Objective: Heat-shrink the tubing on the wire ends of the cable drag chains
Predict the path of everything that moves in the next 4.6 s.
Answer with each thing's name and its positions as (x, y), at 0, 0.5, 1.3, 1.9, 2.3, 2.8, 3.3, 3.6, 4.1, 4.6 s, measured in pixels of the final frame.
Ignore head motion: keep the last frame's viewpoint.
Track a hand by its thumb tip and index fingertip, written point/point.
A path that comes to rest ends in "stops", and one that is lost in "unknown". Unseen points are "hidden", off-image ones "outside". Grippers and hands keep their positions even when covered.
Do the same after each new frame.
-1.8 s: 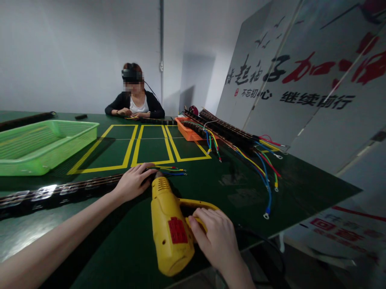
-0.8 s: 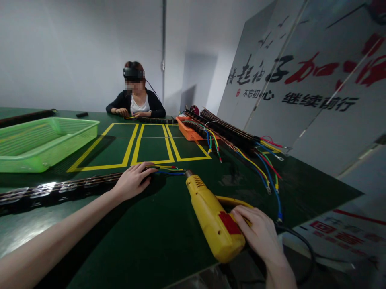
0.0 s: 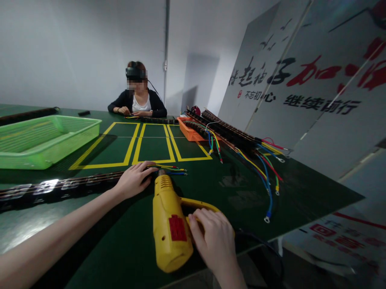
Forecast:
yellow heat gun: (170, 222) (167, 225) (209, 216) (190, 216) (166, 221) (174, 220) (200, 212) (209, 212) (202, 212) (179, 216)
right hand: (194, 214)/(194, 226) (190, 215)/(191, 225) (230, 206)/(227, 211) (209, 210)/(209, 221) (187, 218)/(189, 226) (193, 213)/(195, 222) (218, 205)/(217, 213) (226, 206)/(225, 212) (220, 207)/(219, 215) (197, 211)/(200, 222)

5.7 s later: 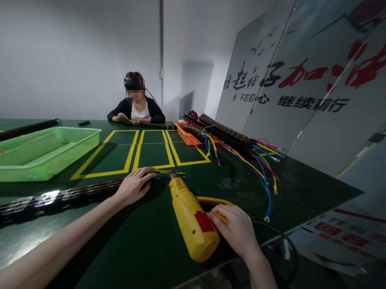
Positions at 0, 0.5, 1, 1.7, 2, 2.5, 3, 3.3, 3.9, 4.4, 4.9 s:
yellow heat gun: (192, 218) (210, 216) (199, 219) (167, 225) (175, 223) (203, 214) (205, 215) (192, 219) (173, 224) stops
black cable drag chain with colored wires: (75, 197) (77, 196) (78, 196) (77, 197) (77, 196) (81, 196) (83, 196) (84, 196) (81, 196) stops
right hand: (210, 211)/(211, 220) (227, 209)/(227, 217) (215, 212)/(217, 221) (187, 219)/(191, 230) (192, 216)/(197, 225) (222, 208)/(222, 215) (222, 209)/(223, 218) (210, 213)/(212, 224) (190, 228)/(187, 209) (169, 284)/(175, 202) (169, 277)/(175, 204)

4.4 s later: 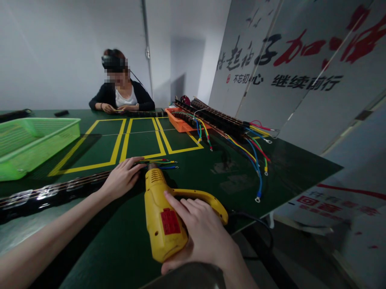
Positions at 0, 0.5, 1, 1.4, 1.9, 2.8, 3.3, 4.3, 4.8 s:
yellow heat gun: (164, 213) (164, 213) (164, 212) (165, 212) (164, 212) (181, 204) (184, 202) (148, 215) (175, 203)
left hand: (139, 172)/(147, 167) (139, 173)/(147, 167) (141, 171)/(144, 163) (145, 166)/(149, 164) (146, 170)/(147, 164) (148, 163)/(147, 163) stops
right hand: (162, 270)/(165, 191) (163, 263)/(166, 193) (158, 271)/(166, 192) (159, 271)/(166, 191) (159, 270)/(166, 192) (178, 259)/(185, 184) (176, 255)/(189, 185) (131, 280)/(156, 195) (166, 256)/(181, 187)

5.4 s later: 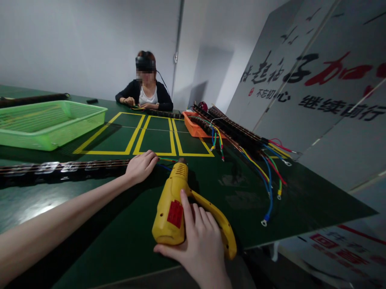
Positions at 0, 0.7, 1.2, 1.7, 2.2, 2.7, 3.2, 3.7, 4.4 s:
yellow heat gun: (173, 205) (148, 212) (169, 208) (178, 205) (145, 210) (156, 207) (182, 201) (168, 201) (148, 207)
right hand: (153, 251)/(185, 190) (121, 266)/(160, 193) (154, 258)/(179, 191) (163, 255)/(189, 190) (124, 264)/(158, 192) (138, 262)/(166, 190) (169, 246)/(193, 188) (148, 247)/(179, 187) (126, 269)/(158, 190)

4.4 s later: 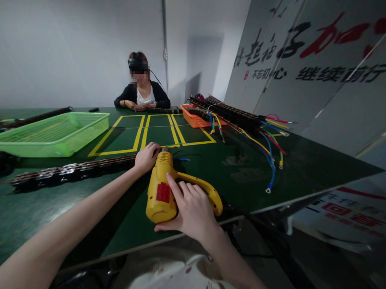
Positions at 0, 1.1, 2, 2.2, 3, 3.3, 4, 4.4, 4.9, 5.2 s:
yellow heat gun: (162, 187) (172, 184) (178, 184) (180, 182) (163, 185) (178, 180) (173, 183) (162, 188) (173, 187) (182, 182)
right hand: (152, 236)/(168, 173) (161, 226)/(177, 172) (170, 226)/(183, 170) (174, 224)/(186, 170) (153, 230)/(169, 171) (171, 220)/(184, 168) (163, 222)/(180, 170) (155, 235)/(169, 175) (167, 232)/(179, 174) (175, 223)/(188, 170)

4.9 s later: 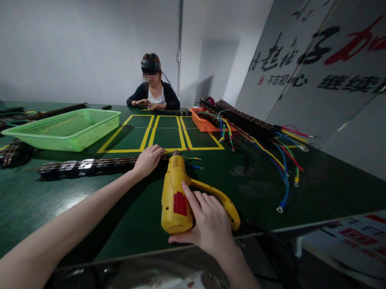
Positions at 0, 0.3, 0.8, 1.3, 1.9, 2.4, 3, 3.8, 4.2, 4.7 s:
yellow heat gun: (177, 195) (186, 191) (192, 188) (165, 196) (165, 198) (185, 191) (187, 189) (162, 197) (174, 195) (185, 188)
right hand: (166, 243)/(184, 182) (175, 234)/(194, 178) (181, 225)/(200, 177) (150, 239)/(175, 182) (152, 249)/(172, 184) (173, 236)/(192, 180) (175, 229)/(196, 178) (149, 246)/(171, 185) (162, 244)/(181, 182) (174, 228)/(193, 177)

